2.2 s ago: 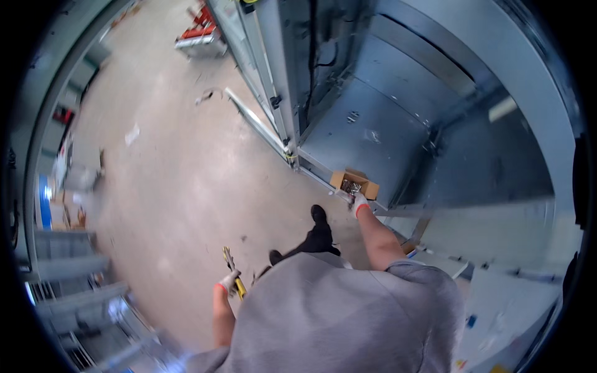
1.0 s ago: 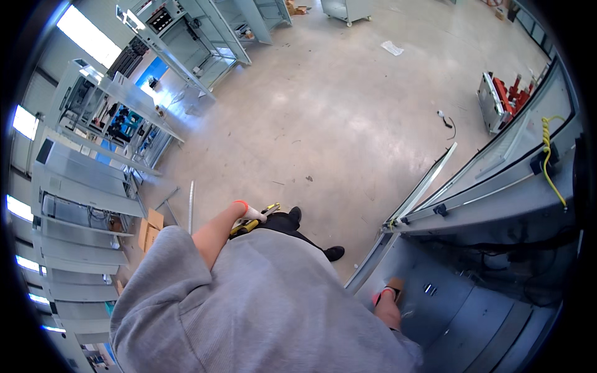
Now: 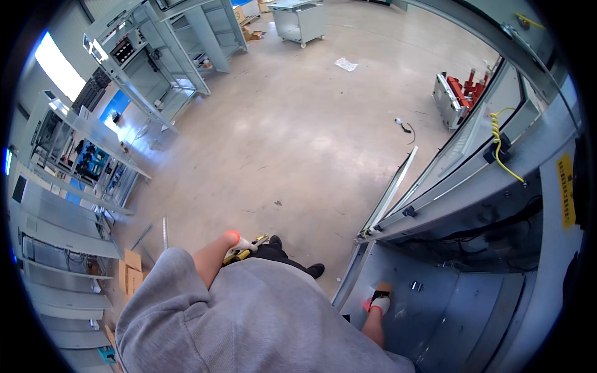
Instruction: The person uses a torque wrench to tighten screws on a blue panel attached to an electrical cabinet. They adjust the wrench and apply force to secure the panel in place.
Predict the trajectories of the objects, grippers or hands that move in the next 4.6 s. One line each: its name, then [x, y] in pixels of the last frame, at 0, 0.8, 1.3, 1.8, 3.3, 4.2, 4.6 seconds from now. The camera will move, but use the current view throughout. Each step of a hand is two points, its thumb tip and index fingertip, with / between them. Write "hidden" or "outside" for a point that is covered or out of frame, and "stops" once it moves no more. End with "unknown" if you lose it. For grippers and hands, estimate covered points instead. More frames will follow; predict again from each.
yellow two-handled rivet gun: [246, 249] [297, 243] [263, 280] [227, 271] [200, 246] [259, 280] [290, 286]
handful of silver rivets: hidden [397, 289] [378, 270] [257, 225] [224, 217] hidden hidden
left hand: [258, 252]/[246, 250] [282, 250]/[277, 245] [230, 254]/[244, 255] [262, 229]/[247, 237] [236, 218]/[235, 229] [244, 269]/[240, 264] [258, 269]/[254, 259]
right hand: [380, 294]/[381, 296] [394, 291]/[393, 287] [373, 272]/[372, 266] [261, 230]/[260, 221] [224, 217]/[219, 220] [364, 307]/[357, 303] [326, 312]/[324, 309]

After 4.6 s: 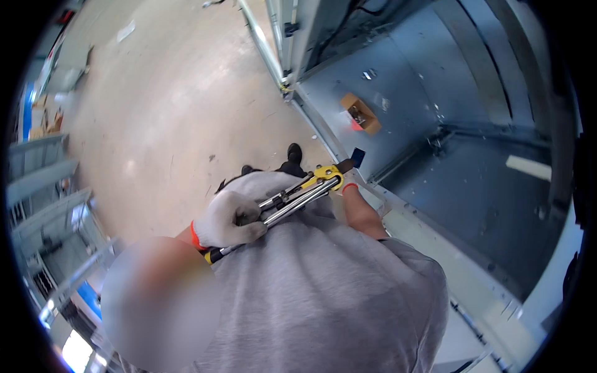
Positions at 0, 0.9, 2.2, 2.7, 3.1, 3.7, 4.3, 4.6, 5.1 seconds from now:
yellow two-handled rivet gun: [291, 200] [291, 202] [225, 244] [167, 265] [138, 255] [88, 225] [77, 170] [68, 136] [86, 85]
blue metal nameplate: [357, 158] [358, 156] [248, 148] [130, 243] [97, 248] [66, 196] [51, 154] [47, 111] [78, 41]
left hand: [255, 228]/[242, 228] [284, 224]/[278, 235] [220, 257]/[213, 265] [158, 270]/[171, 270] [135, 265]/[145, 274] [89, 237]/[96, 243] [73, 173]/[77, 182] [65, 134]/[69, 142] [86, 80]/[87, 90]
right hand: [340, 167]/[336, 167] [357, 154]/[349, 157] [261, 150]/[261, 155] [148, 221]/[153, 229] [119, 229]/[118, 239] [77, 205]/[77, 210] [68, 145]/[67, 149] [65, 108]/[61, 114] [95, 45]/[92, 53]

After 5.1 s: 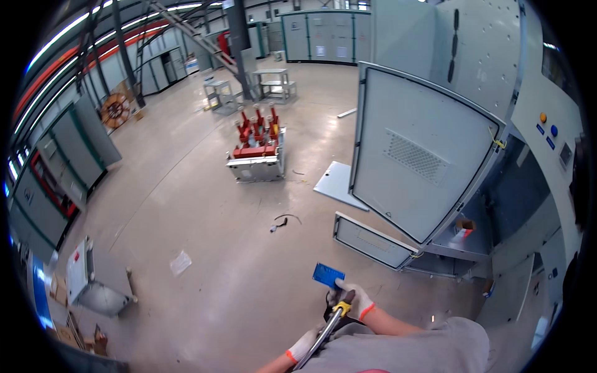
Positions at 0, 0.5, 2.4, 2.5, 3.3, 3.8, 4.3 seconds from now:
yellow two-handled rivet gun: [328, 329] [301, 266] [316, 349] [321, 352] [418, 367] [453, 330] [474, 316]
blue metal nameplate: [328, 276] [404, 53] hidden hidden hidden hidden [564, 233]
grey cabinet door with yellow label and mesh window: [420, 154] [415, 143] [488, 272] [490, 271] [522, 247] [519, 231] [511, 210]
left hand: [322, 325]/[333, 334] [296, 261]/[304, 275] [322, 339]/[322, 351] [328, 342]/[326, 353] [425, 359]/[415, 369] [461, 328]/[453, 334] [476, 312]/[472, 322]
right hand: [338, 281]/[335, 291] [405, 59]/[409, 63] unknown

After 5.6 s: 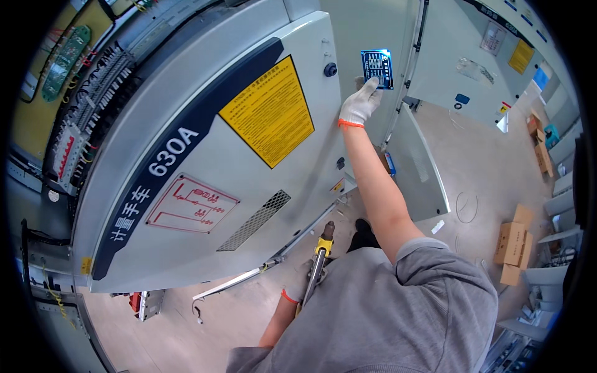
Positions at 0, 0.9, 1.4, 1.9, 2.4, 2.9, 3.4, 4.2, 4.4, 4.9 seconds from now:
yellow two-handled rivet gun: [317, 269] [365, 240] [350, 282] [344, 322] [338, 337] outside [343, 332] [343, 331] [341, 329] [329, 340]
blue metal nameplate: [377, 69] [338, 200] [323, 252] [322, 289] [318, 307] [310, 312] [320, 305] [325, 299] [326, 298] [305, 304]
grey cabinet door with yellow label and mesh window: [238, 182] [241, 200] stops
left hand: [309, 259]/[324, 263] [351, 220]/[358, 217] [326, 263]/[335, 255] [322, 299]/[333, 296] [318, 314]/[330, 311] [321, 316]/[331, 313] [319, 316]/[329, 308] [322, 313]/[330, 305] [322, 311]/[330, 306] [314, 313]/[322, 309]
right hand: [376, 79]/[366, 79] [346, 190]/[345, 199] [331, 181]/[335, 181] outside outside outside outside [333, 256]/[343, 255] [338, 263]/[347, 260] [311, 354]/[318, 349]

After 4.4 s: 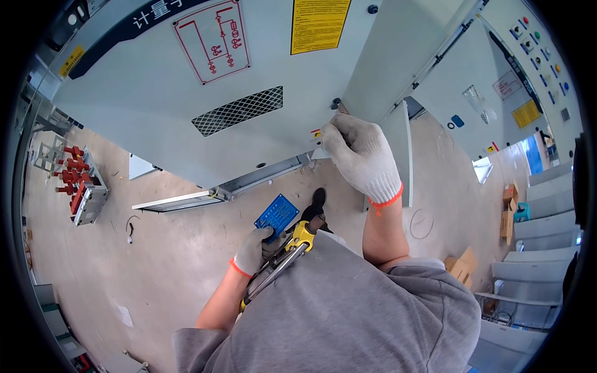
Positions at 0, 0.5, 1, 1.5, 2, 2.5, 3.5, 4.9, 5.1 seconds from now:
yellow two-handled rivet gun: [282, 261] [264, 270] [267, 261] [271, 261] [271, 259] [271, 260] [264, 261] [268, 251] [266, 250]
blue metal nameplate: [277, 217] [253, 216] [253, 222] [257, 219] [257, 218] [256, 218] [244, 213] [233, 203] [232, 203]
left hand: [267, 231]/[278, 229] [259, 230]/[269, 229] [246, 234]/[257, 238] [249, 232]/[261, 236] [249, 232]/[259, 236] [249, 231]/[259, 236] [236, 227]/[247, 228] [233, 213]/[241, 206] [232, 212]/[240, 209]
right hand: [327, 132]/[332, 142] [268, 219]/[277, 220] outside outside outside outside [318, 173]/[314, 172] [250, 225]/[248, 218] [255, 214]/[254, 208]

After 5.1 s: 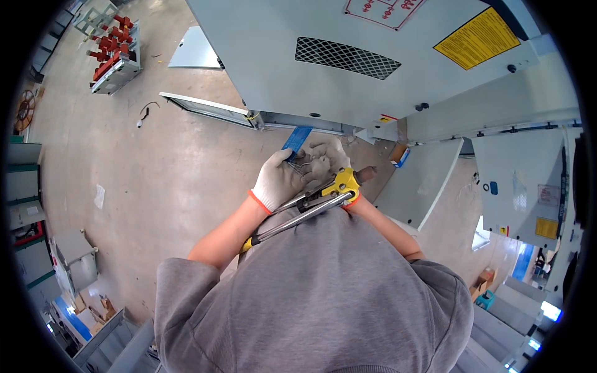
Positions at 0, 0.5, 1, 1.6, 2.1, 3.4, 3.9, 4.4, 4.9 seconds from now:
yellow two-handled rivet gun: [306, 205] [308, 209] [316, 220] [318, 226] [310, 223] [286, 132] [319, 114] [302, 156] [300, 154]
blue metal nameplate: [297, 141] [307, 151] [319, 163] [327, 173] [317, 177] [223, 97] [243, 89] [293, 64] [333, 89]
single silver rivet: hidden [385, 146] [394, 179] [383, 203] [375, 186] [261, 69] [325, 42] [299, 106] [296, 97]
left hand: [290, 149]/[302, 151] [292, 157]/[297, 168] [304, 169]/[308, 182] [312, 178]/[314, 191] [308, 181]/[311, 194] [218, 113]/[235, 125] [236, 110]/[258, 122] [290, 91]/[283, 99] [298, 109]/[307, 94]
right hand: [313, 164]/[315, 157] [394, 149]/[380, 139] [404, 180]/[394, 170] [393, 201]/[385, 195] [332, 227]/[335, 209] [423, 124]/[431, 133] [371, 159]/[379, 165] [381, 190]/[385, 193] [375, 196]/[379, 198]

